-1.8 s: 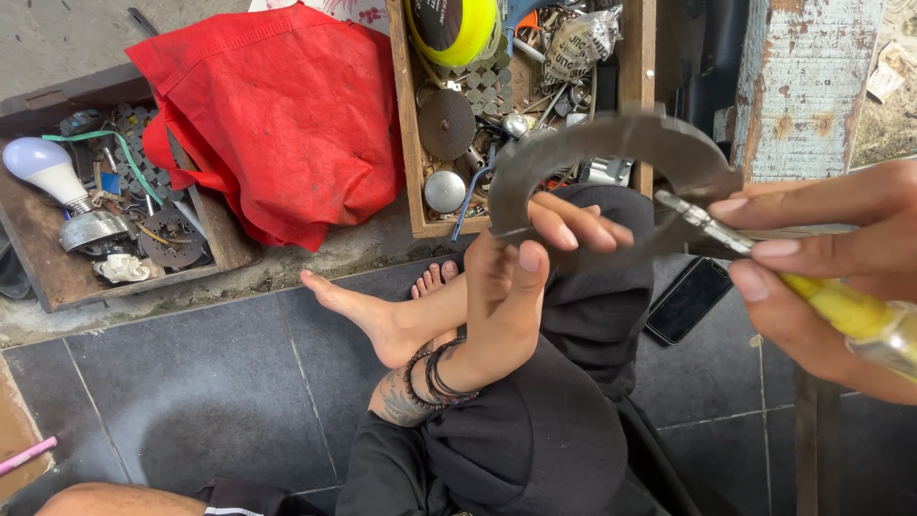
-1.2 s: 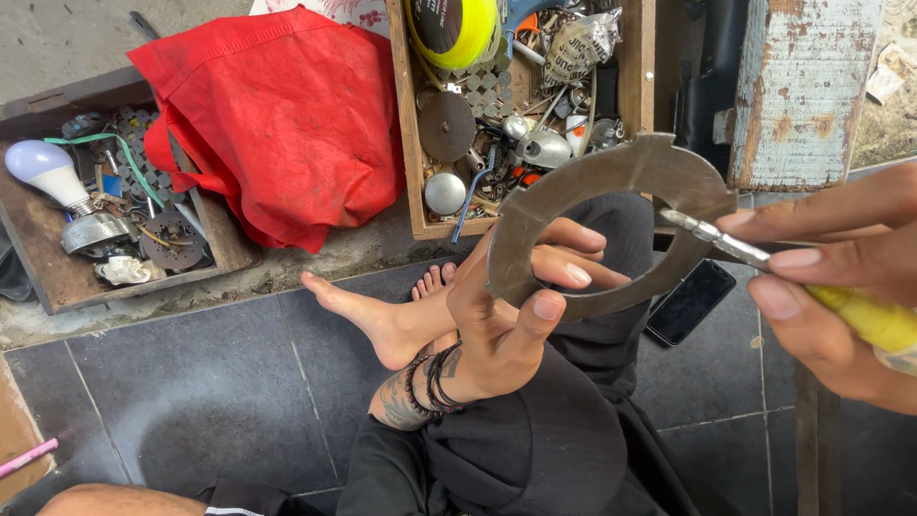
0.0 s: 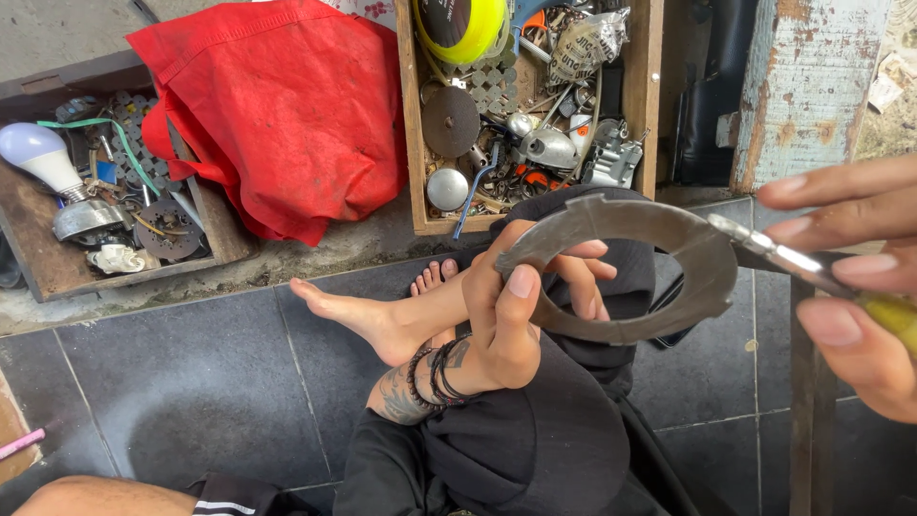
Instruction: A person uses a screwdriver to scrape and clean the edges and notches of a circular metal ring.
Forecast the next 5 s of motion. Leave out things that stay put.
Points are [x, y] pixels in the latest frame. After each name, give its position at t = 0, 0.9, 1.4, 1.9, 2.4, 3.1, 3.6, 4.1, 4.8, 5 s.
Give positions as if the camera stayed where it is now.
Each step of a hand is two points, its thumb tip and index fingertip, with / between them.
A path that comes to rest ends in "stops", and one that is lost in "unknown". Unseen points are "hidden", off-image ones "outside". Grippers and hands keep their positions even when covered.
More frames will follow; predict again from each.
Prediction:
flat metal ring with tabs: [616, 269] [647, 307] [617, 326] [597, 330] [593, 335] [583, 268] [587, 260] [597, 254] [608, 259] [608, 260]
yellow and clear screwdriver: [881, 310] [887, 312] [887, 325] [901, 328] [875, 381] [884, 351] [869, 369] [877, 362] [881, 365] [881, 369]
left hand: [531, 270]/[587, 242] [572, 305]/[621, 293] [570, 328]/[607, 310] [570, 339]/[590, 316] [564, 343]/[590, 318] [586, 323]/[573, 289] [612, 353]/[590, 279] [619, 361]/[602, 273] [623, 369]/[606, 279] [622, 371]/[605, 278]
right hand: [822, 302]/[851, 256] [813, 311]/[823, 266] [797, 331]/[816, 298] [849, 336]/[845, 298] [774, 374]/[797, 352] [805, 345]/[808, 316] [758, 338]/[767, 311] [769, 336]/[790, 303] [779, 336]/[812, 308] [777, 337]/[809, 310]

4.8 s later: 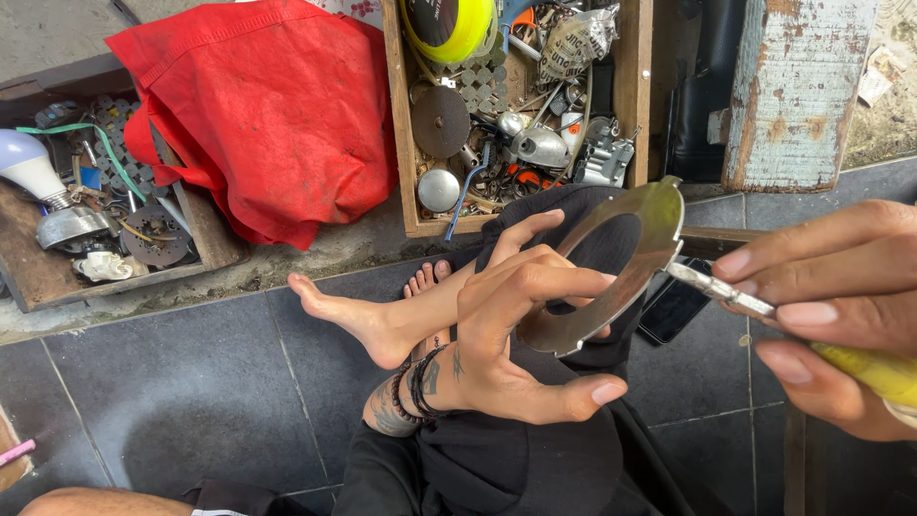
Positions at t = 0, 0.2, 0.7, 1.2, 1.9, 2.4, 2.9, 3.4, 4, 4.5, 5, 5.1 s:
flat metal ring with tabs: [602, 267] [602, 267] [601, 264] [589, 279] [602, 258] [591, 265] [594, 272] [595, 268] [598, 243] [583, 259] [615, 325] [610, 331]
yellow and clear screwdriver: [874, 370] [874, 373] [877, 364] [864, 363] [872, 366] [873, 366] [850, 377] [853, 374] [869, 365] [847, 376] [862, 390] [865, 389]
left hand: [619, 377]/[600, 287] [617, 379]/[600, 286] [617, 360]/[601, 279] [609, 362]/[594, 292] [610, 351]/[599, 280] [609, 344]/[599, 272] [613, 354]/[599, 282] [612, 357]/[602, 279] [610, 335]/[604, 256] [488, 298]/[576, 276] [515, 336]/[623, 242] [495, 326]/[639, 235]
right hand: [773, 339]/[806, 314] [770, 340]/[803, 315] [780, 339]/[817, 309] [751, 327]/[767, 292] [764, 335]/[794, 302] [766, 338]/[798, 302] [712, 337]/[750, 304] [720, 337]/[749, 297] [752, 327]/[775, 295] [713, 339]/[758, 307] [725, 366]/[760, 332] [734, 359]/[761, 333]

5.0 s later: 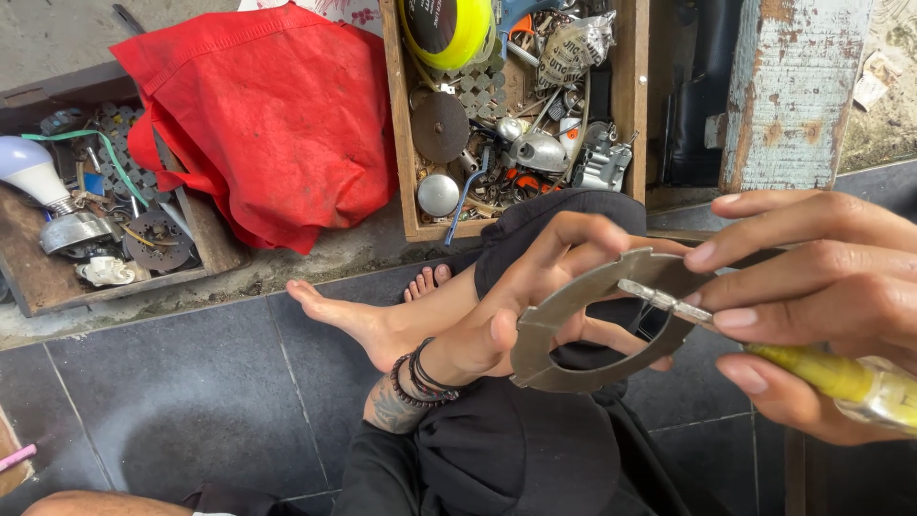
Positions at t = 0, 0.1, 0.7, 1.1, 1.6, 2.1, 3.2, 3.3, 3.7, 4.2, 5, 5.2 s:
flat metal ring with tabs: [608, 320] [604, 326] [601, 330] [596, 329] [598, 329] [581, 337] [588, 342] [587, 345] [580, 345] [581, 340] [594, 357] [592, 356]
yellow and clear screwdriver: [851, 381] [853, 381] [867, 370] [862, 367] [865, 365] [865, 360] [880, 357] [878, 357] [869, 370] [869, 360] [887, 362] [890, 363]
left hand: [510, 331]/[616, 240] [491, 322]/[632, 233] [491, 334]/[629, 250] [479, 325]/[613, 254] [487, 336]/[598, 253] [449, 362]/[614, 241] [462, 362]/[629, 250] [463, 365]/[624, 252] [461, 369]/[617, 250] [472, 364]/[622, 246] [465, 383]/[637, 260] [454, 374]/[641, 263]
right hand: [718, 361]/[750, 327] [726, 354]/[752, 328] [753, 337]/[784, 320] [738, 333]/[771, 340] [726, 340]/[774, 344] [726, 335]/[747, 320] [741, 321]/[775, 307] [742, 324]/[772, 319] [727, 353]/[759, 350] [732, 336]/[758, 331] [751, 338]/[782, 314] [756, 339]/[780, 315]

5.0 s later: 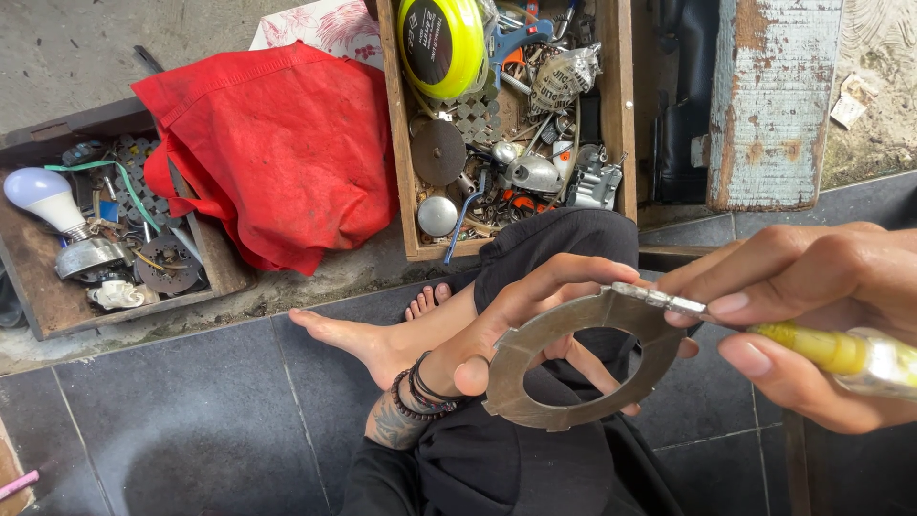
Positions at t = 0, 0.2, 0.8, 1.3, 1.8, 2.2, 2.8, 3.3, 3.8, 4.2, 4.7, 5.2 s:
yellow and clear screwdriver: [857, 357] [859, 358] [860, 368] [845, 377] [856, 354] [856, 359] [845, 360] stops
left hand: [464, 383]/[625, 268] [455, 376]/[629, 271] [455, 376]/[627, 272] [467, 383]/[615, 272] [462, 386]/[620, 280] [458, 381]/[620, 276] [466, 375]/[614, 267] [459, 371]/[624, 270] [465, 369]/[622, 268] [472, 377]/[615, 273] [454, 368]/[621, 273] [473, 373]/[618, 269]
right hand: [734, 340]/[760, 315] [739, 340]/[758, 316] [744, 346]/[752, 332] [710, 351]/[735, 347] [732, 335]/[758, 322] [734, 330]/[751, 318] [715, 334]/[738, 324] [707, 340]/[740, 325] [712, 343]/[740, 331] [720, 345]/[738, 342] [709, 343]/[734, 327] [724, 340]/[740, 332]

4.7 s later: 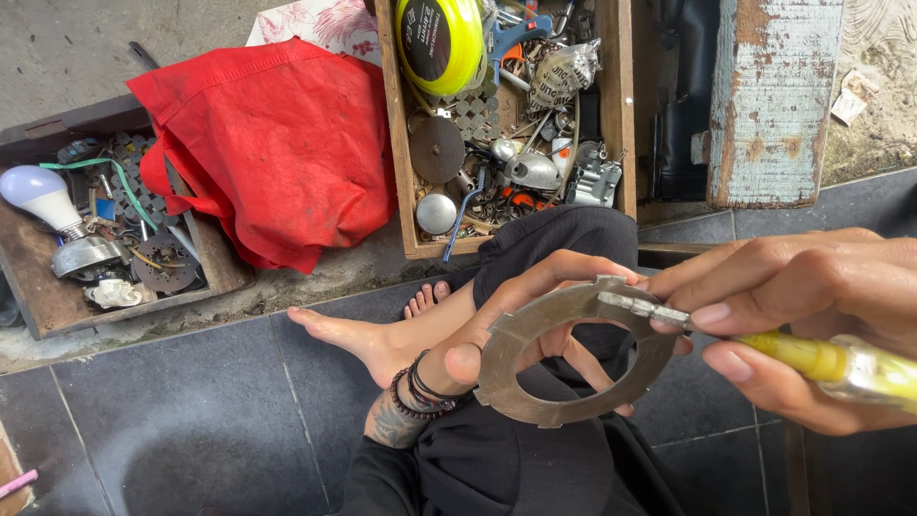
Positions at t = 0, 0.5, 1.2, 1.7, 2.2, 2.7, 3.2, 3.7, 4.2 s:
flat metal ring with tabs: [577, 351] [578, 352] [579, 346] [576, 343] [571, 346] [566, 344] [569, 329] [556, 335] [539, 307]
yellow and clear screwdriver: [845, 364] [851, 364] [848, 354] [842, 356] [835, 356] [825, 352] [824, 334] [850, 361] [835, 324]
left hand: [454, 368]/[621, 273] [473, 373]/[619, 269] [452, 363]/[620, 266] [463, 357]/[619, 264] [462, 376]/[605, 265] [460, 364]/[604, 263] [468, 331]/[603, 233] [472, 340]/[603, 239] [471, 292]/[571, 218]
right hand: [710, 343]/[734, 327] [724, 340]/[741, 332] [718, 336]/[745, 315] [712, 331]/[741, 323] [706, 344]/[733, 340] [700, 342]/[727, 338] [691, 316]/[704, 295] [668, 334]/[684, 310] [642, 298]/[648, 287]

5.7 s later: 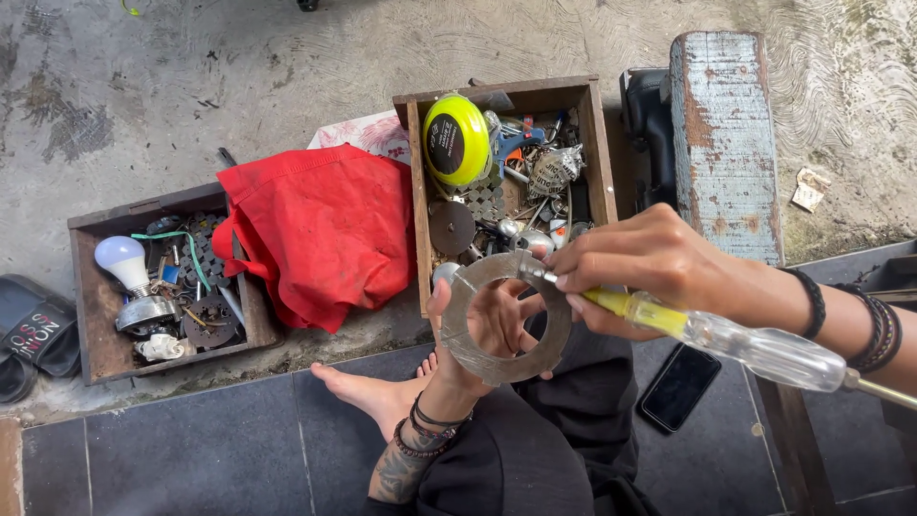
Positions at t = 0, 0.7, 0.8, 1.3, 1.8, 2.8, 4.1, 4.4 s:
yellow and clear screwdriver: [731, 340] [736, 333] [732, 354] [728, 369] [729, 363] [730, 340] [731, 344] [731, 336]
left hand: [426, 285]/[504, 268] [438, 268]/[525, 252] [431, 265]/[521, 249] [444, 269]/[524, 270] [439, 267]/[546, 259] [443, 267]/[541, 268] [442, 263]/[541, 248] [441, 258]/[540, 245]
right hand: [566, 289]/[576, 297] [575, 275]/[580, 274] [573, 292]/[579, 291] [571, 308]/[576, 309] [580, 304]/[586, 303] [582, 281]/[586, 279] [578, 287]/[589, 279] [581, 279]/[586, 274]

